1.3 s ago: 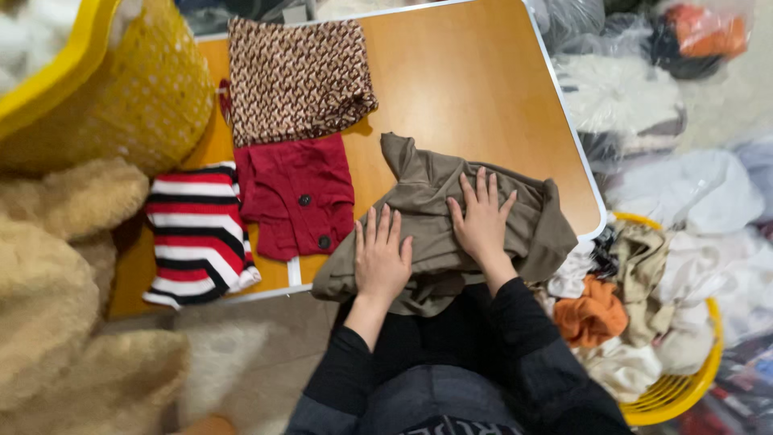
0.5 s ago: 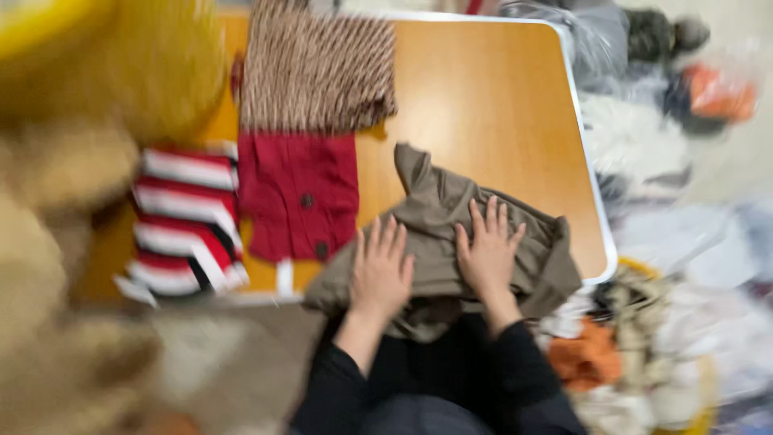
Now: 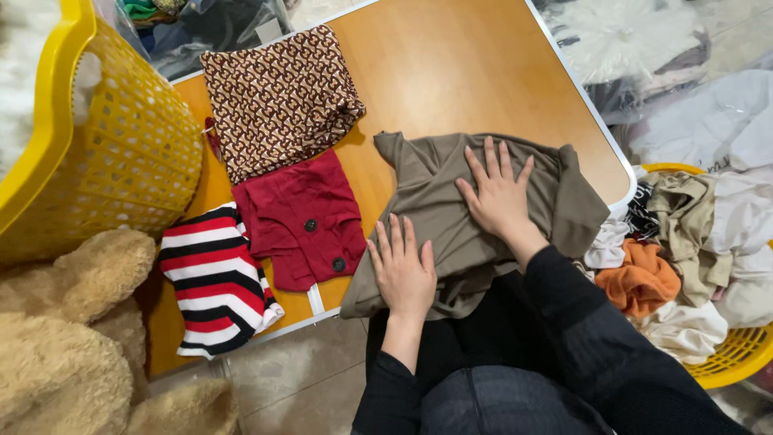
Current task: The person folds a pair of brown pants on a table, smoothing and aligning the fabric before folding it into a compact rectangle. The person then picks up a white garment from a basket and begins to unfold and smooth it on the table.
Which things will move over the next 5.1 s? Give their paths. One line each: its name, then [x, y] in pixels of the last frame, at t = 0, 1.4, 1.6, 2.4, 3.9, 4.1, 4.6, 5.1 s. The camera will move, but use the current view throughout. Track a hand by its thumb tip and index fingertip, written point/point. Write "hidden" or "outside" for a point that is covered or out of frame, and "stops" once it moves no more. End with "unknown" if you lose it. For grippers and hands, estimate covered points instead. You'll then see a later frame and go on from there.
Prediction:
olive-brown garment: [457, 224] [479, 205] [477, 202] [470, 200] [467, 185] [474, 183] [483, 181] [470, 184]
left hand: [429, 243]/[405, 219] [443, 210]/[418, 180] [443, 210]/[419, 179] [448, 220]/[443, 199] [427, 172]/[399, 146] stops
right hand: [460, 183]/[469, 148] [582, 121]/[578, 112] [566, 91]/[572, 75] [475, 181]/[490, 143] [502, 150]/[518, 119] [542, 130]/[571, 99] [627, 84]/[653, 57] [484, 147]/[504, 109]

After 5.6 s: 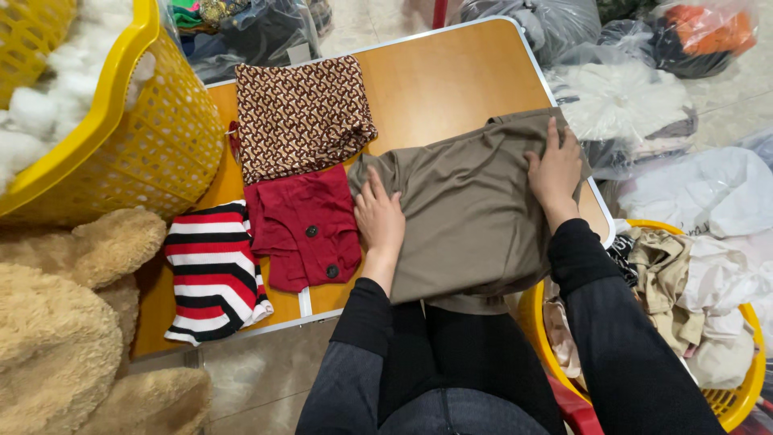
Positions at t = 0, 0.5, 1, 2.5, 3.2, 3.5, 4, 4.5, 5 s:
olive-brown garment: [465, 211] [448, 221] [419, 199] [421, 198] [407, 199] [414, 198] [422, 208] [429, 238] [444, 242]
left hand: [397, 193]/[370, 168] [348, 169]/[340, 161] [367, 177]/[342, 152] [384, 301]/[373, 279] [384, 312]/[357, 289] [362, 320]/[327, 319] [364, 331]/[351, 335] [359, 352]/[359, 338] [351, 332]/[357, 337]
right hand: [531, 155]/[552, 125] [533, 135]/[532, 135] [467, 162]/[476, 133] [547, 247]/[555, 248] [534, 262]/[546, 248] [552, 249]/[554, 250] [558, 256]/[561, 254] [575, 267]/[578, 259] [606, 252]/[605, 238]

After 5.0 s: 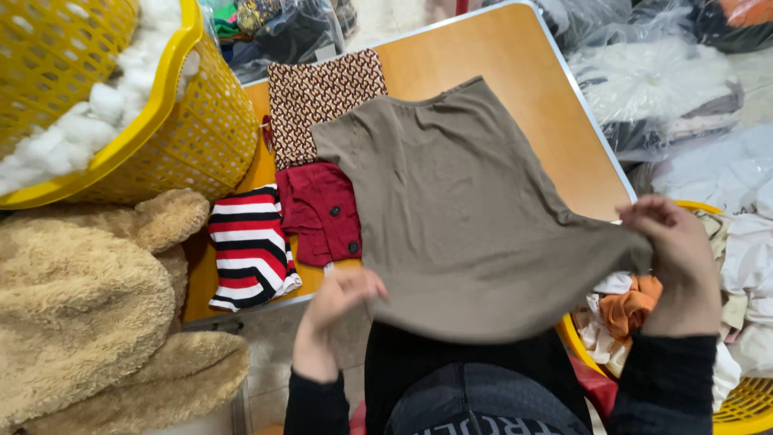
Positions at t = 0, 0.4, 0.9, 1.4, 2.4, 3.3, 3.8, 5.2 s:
olive-brown garment: [465, 208] [445, 170] [446, 175] [453, 183] [458, 188] [453, 188] [452, 191] [432, 210]
left hand: [376, 289]/[382, 295] [411, 214]/[397, 188] [450, 222]/[438, 188] [462, 243]/[449, 207] [391, 202]/[383, 200] [371, 195]/[364, 194] [362, 168]/[349, 158] [412, 217]/[403, 212]
right hand: [631, 217]/[630, 203] [529, 187]/[536, 164] [478, 199]/[490, 165] [500, 225]/[512, 191] [570, 173]/[579, 173] [558, 162]/[580, 148] [442, 234]/[438, 203] [448, 242]/[447, 235]

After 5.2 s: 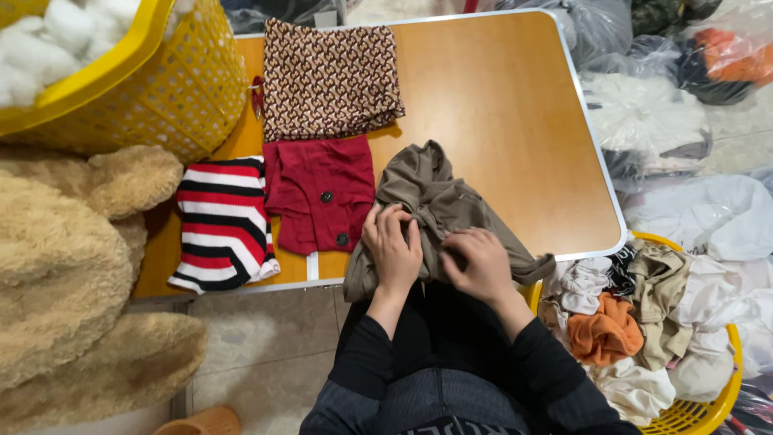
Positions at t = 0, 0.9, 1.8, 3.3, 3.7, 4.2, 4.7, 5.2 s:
olive-brown garment: [437, 217] [439, 225] [462, 240] [456, 239] [449, 236] [446, 254] [476, 261] [483, 199]
left hand: [415, 222]/[407, 215] [403, 213]/[388, 196] [435, 246]/[426, 244] [456, 273]/[443, 263] [437, 274]/[433, 263] [402, 279]/[400, 273] [374, 245]/[374, 243] [410, 116]/[397, 99]
right hand: [449, 252]/[449, 245] [522, 234]/[540, 232] [523, 253]/[526, 243] [454, 286]/[460, 250] [473, 277]/[462, 238] [483, 210]/[485, 201] [596, 243]/[581, 232] [566, 119]/[583, 101]

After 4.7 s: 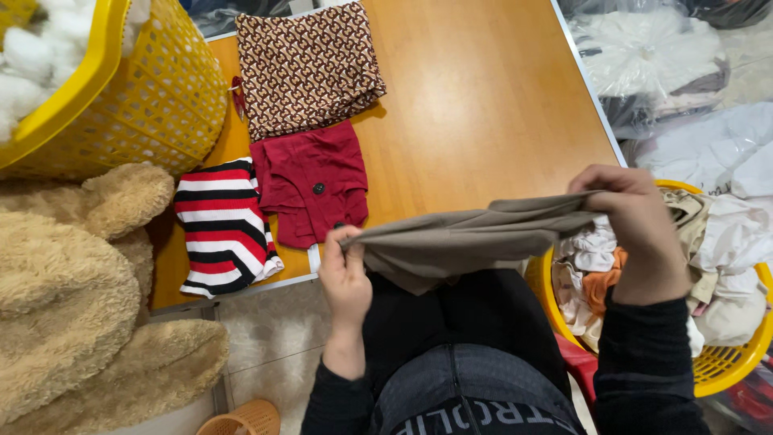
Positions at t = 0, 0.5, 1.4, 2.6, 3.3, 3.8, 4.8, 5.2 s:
olive-brown garment: [465, 238] [471, 173] [467, 161] [474, 119] [477, 128] [477, 133] [469, 138] [450, 139]
left hand: [359, 236]/[360, 234] [383, 97]/[369, 82] [454, 150]/[449, 119] [432, 166]/[426, 155] [453, 250]/[439, 222] [380, 230]/[393, 216] [427, 240]/[419, 215] [408, 235]/[422, 220]
right hand: [589, 203]/[573, 193] [547, 76]/[565, 53] [441, 191]/[460, 152] [476, 139]/[489, 111] [533, 227]/[550, 199] [584, 214]/[593, 199] [457, 244]/[456, 237] [442, 266]/[441, 244]

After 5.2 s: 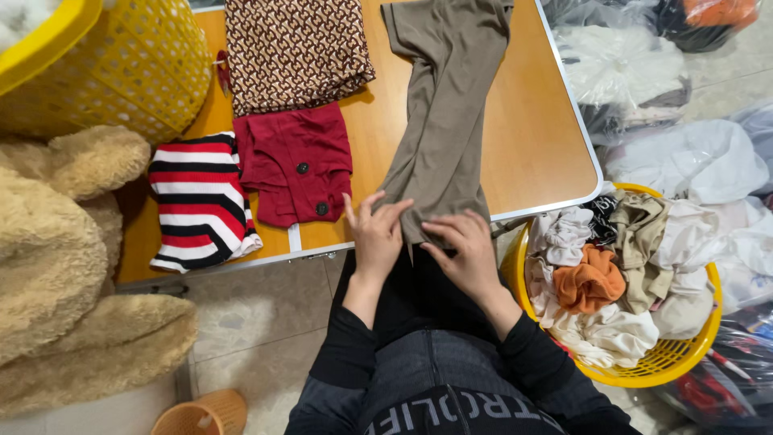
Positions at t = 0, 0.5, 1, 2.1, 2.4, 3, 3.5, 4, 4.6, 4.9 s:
olive-brown garment: [444, 121] [449, 121] [457, 123] [460, 133] [453, 151] [442, 161] [472, 176] [417, 202] [413, 206] [404, 204]
left hand: [396, 215]/[410, 200] [381, 219]/[374, 213] [424, 249]/[414, 252] [434, 271]/[431, 267] [406, 289]/[406, 284] [382, 270]/[360, 269] [361, 255]/[347, 251] [362, 173]/[359, 158] [426, 166]/[423, 164] [445, 162]/[443, 152]
right hand: [426, 247]/[427, 225] [455, 239]/[448, 219] [471, 251]/[467, 220] [493, 248]/[498, 237] [428, 305]/[426, 290] [471, 146]/[476, 122] [497, 189]/[518, 167] [468, 190]/[474, 182] [510, 153]/[511, 148] [504, 152]/[499, 137]

